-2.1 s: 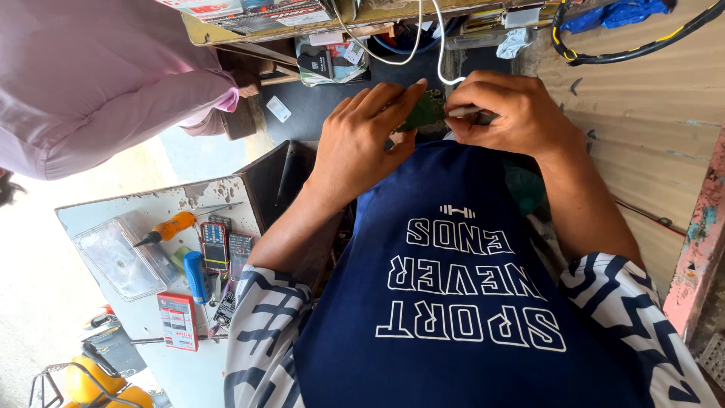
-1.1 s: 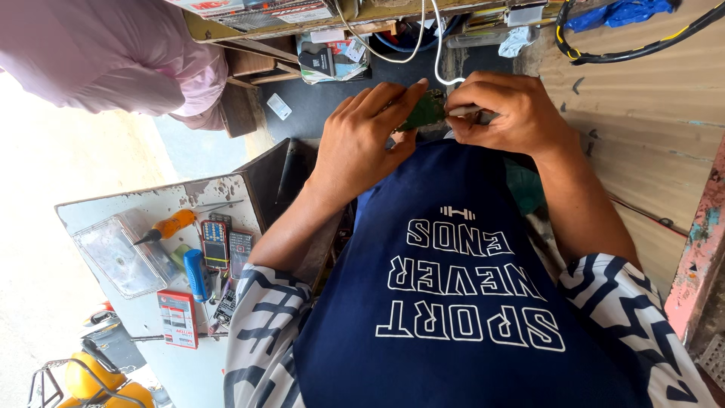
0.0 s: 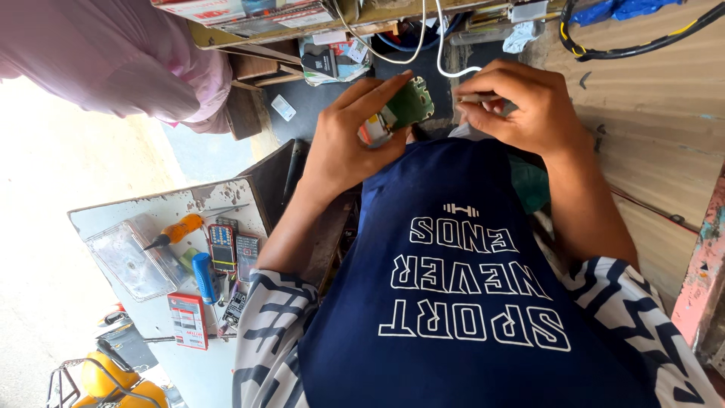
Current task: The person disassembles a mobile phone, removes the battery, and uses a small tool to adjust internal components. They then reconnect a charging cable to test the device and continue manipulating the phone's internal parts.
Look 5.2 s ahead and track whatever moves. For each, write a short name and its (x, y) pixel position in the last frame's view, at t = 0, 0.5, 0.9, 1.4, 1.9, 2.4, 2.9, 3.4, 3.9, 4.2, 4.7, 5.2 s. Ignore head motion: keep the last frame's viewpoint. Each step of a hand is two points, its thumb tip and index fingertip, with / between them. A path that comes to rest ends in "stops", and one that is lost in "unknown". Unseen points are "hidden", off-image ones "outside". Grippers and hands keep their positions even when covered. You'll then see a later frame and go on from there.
green phone circuit board with screen: (398, 111) (394, 143) (400, 144) (441, 177) (458, 194) (463, 201) (433, 109) (407, 200) (302, 318) (264, 325) (220, 296) (227, 290)
orange rubber band: (368, 133) (390, 178) (393, 190) (423, 231) (443, 255) (449, 264) (455, 138) (436, 229) (322, 343) (273, 356) (219, 314) (218, 286)
white charging cable: (441, 43) (426, 45) (433, 42) (460, 12) (460, 12) (460, 12) (460, 12) (460, 12) (460, 12) (460, 12) hidden hidden
left hand: (402, 133)/(405, 74) (364, 142)/(428, 117) (365, 130)/(437, 114) (399, 162)/(488, 154) (417, 170)/(520, 156) (422, 178)/(533, 160) (438, 107)/(408, 76) (389, 217)/(378, 195) (302, 342)/(271, 309) (266, 343)/(241, 321) (224, 308)/(208, 299) (230, 301)/(221, 303)
right hand: (460, 105)/(461, 86) (451, 123)/(451, 109) (451, 126)/(455, 116) (512, 111)/(513, 86) (515, 108)/(496, 81) (530, 110)/(508, 85) (484, 155)/(468, 106) (455, 189)/(428, 184) (331, 290)/(319, 282) (288, 325)/(274, 334) (232, 282)/(216, 295) (220, 255)/(204, 268)

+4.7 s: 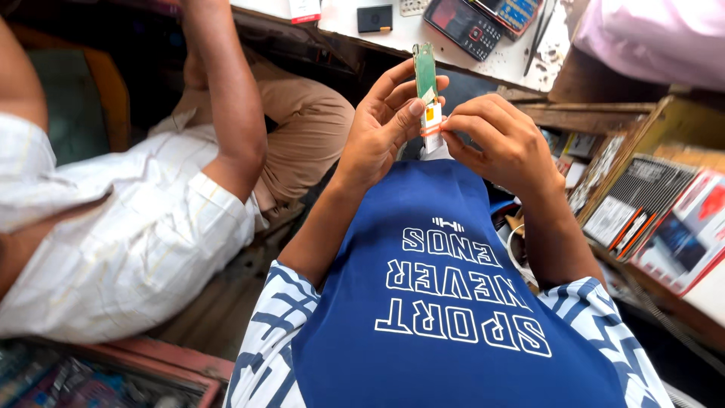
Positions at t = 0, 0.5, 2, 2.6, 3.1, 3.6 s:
green phone circuit board with screen: (428, 96) (423, 93) (365, 24) (311, 63) (344, 77) (367, 97)
orange rubber band: (433, 130) (453, 119) (387, 78) (324, 4) stops
left hand: (418, 105)/(422, 62) (414, 100)/(403, 64) (346, 32)/outside (291, 75)/(294, 37) (319, 86)/(336, 51) (346, 101)/(365, 69)
right hand: (446, 133)/(449, 124) (469, 110)/(472, 100) (420, 59)/(407, 29) outside (377, 126)/(367, 99) (372, 65)/(374, 59)

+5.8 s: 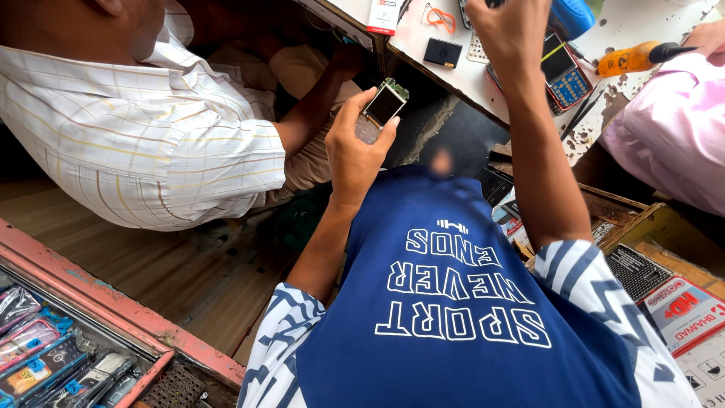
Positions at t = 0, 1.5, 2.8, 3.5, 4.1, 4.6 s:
green phone circuit board with screen: (379, 111) (425, 116) (432, 142) (448, 161) (447, 173) (447, 180)
black phone back housing: (494, 3) (445, 108) (443, 140) (450, 155) (453, 166) (452, 174)
left hand: (394, 118)/(375, 91) (434, 134)/(419, 93) (437, 162)/(444, 122) (452, 173)/(459, 141) (441, 189)/(446, 150) (429, 196)/(443, 158)
right hand: outside (478, 101)/(449, 85) (465, 135)/(448, 118) (480, 167)/(470, 146) (485, 178)/(475, 162) (486, 186)/(477, 172)

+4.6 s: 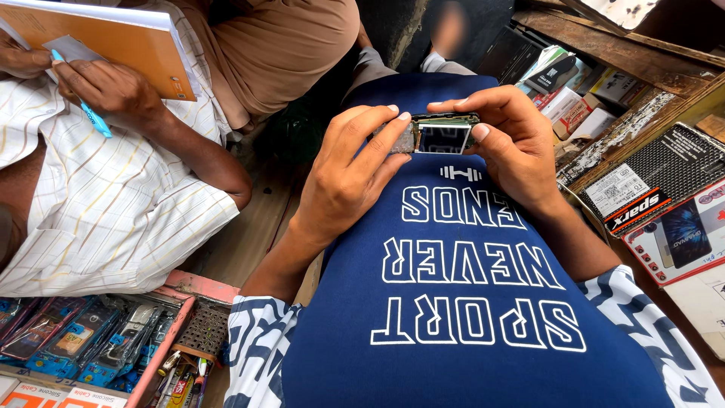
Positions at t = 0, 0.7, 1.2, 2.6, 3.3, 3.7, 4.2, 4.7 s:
green phone circuit board with screen: (424, 135) (431, 159) (431, 164) (411, 160) (422, 150) (423, 141) (420, 118) (418, 113)
black phone back housing: (431, 120) (434, 149) (432, 154) (412, 155) (422, 138) (423, 137) (421, 118) (419, 113)
left hand: (406, 160)/(404, 118) (406, 162)/(410, 142) (408, 165)/(415, 147) (397, 163)/(401, 141) (398, 164)/(399, 128) (398, 153)/(397, 115) (397, 140)/(397, 98) (394, 135)/(391, 89)
right hand: (479, 125)/(465, 104) (483, 147)/(463, 132) (480, 154)/(464, 143) (413, 162)/(416, 143) (475, 132)/(455, 122) (478, 121)/(458, 105) (470, 121)/(468, 72) (458, 128)/(461, 71)

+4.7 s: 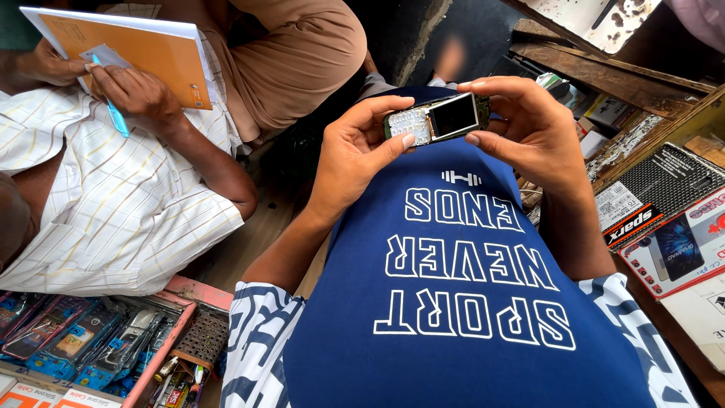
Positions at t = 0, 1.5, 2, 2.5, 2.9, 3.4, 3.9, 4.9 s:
green phone circuit board with screen: (434, 121) (411, 86) (398, 80) (411, 93) (415, 96) (412, 93) (409, 93) hidden
black phone back housing: (435, 121) (411, 86) (399, 80) (413, 91) (416, 95) (415, 91) (410, 90) (307, 133)
left hand: (410, 140)/(411, 99) (410, 119)/(376, 54) (420, 98)/(389, 50) (407, 112)/(411, 68) (407, 115)/(416, 74) (403, 115)/(409, 73) (404, 120)/(410, 77) (282, 148)/(298, 92)
right hand: (470, 138)/(475, 85) (423, 127)/(421, 91) (410, 119)/(409, 90) (444, 75)/(436, 53) (439, 76)/(436, 59) (438, 83)/(431, 58) (438, 76)/(426, 54) (394, 75)/(377, 76)

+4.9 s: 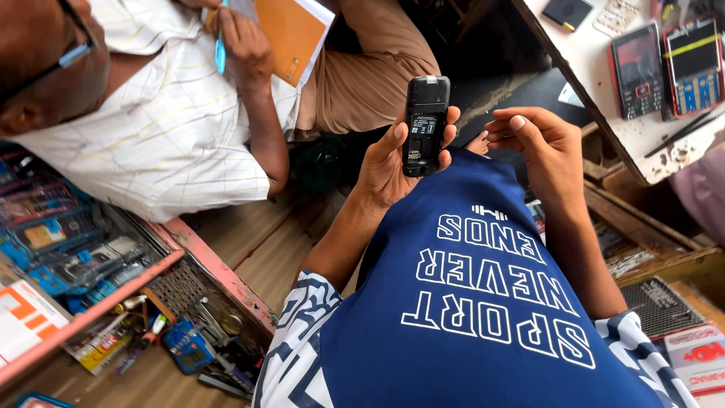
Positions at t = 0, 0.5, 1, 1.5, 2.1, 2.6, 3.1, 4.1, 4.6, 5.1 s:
green phone circuit board with screen: hidden hidden hidden hidden hidden hidden (530, 105) (527, 142) (506, 159) (505, 158)
black phone back housing: (425, 126) (402, 136) (410, 123) (415, 99) (493, 94) (512, 115) (533, 105) (527, 142) (506, 159) (505, 158)
black phone battery: (566, 12) (566, 12) (566, 12) (620, 24) (511, 96) (535, 117) hidden hidden hidden hidden
black tweezers: (684, 131) (684, 131) (684, 131) (684, 131) (684, 131) (684, 131) (684, 131) outside (642, 195) (589, 186)
left hand: (402, 125)/(436, 93) (391, 144)/(399, 108) (408, 135)/(407, 100) (401, 103)/(415, 71) (471, 94)/(493, 66) (499, 124)/(514, 87) (526, 130)/(525, 77) (517, 169)/(522, 94) (504, 184)/(505, 115) (507, 177)/(503, 118)
right hand: (516, 120)/(498, 115) (494, 111)/(488, 101) (619, 29)/outside (588, 63)/(614, 51) (487, 145)/(503, 106) (502, 147)/(527, 119) (524, 135)/(533, 103) (709, 155)/outside (611, 199)/(622, 185) (549, 200)/(558, 183)

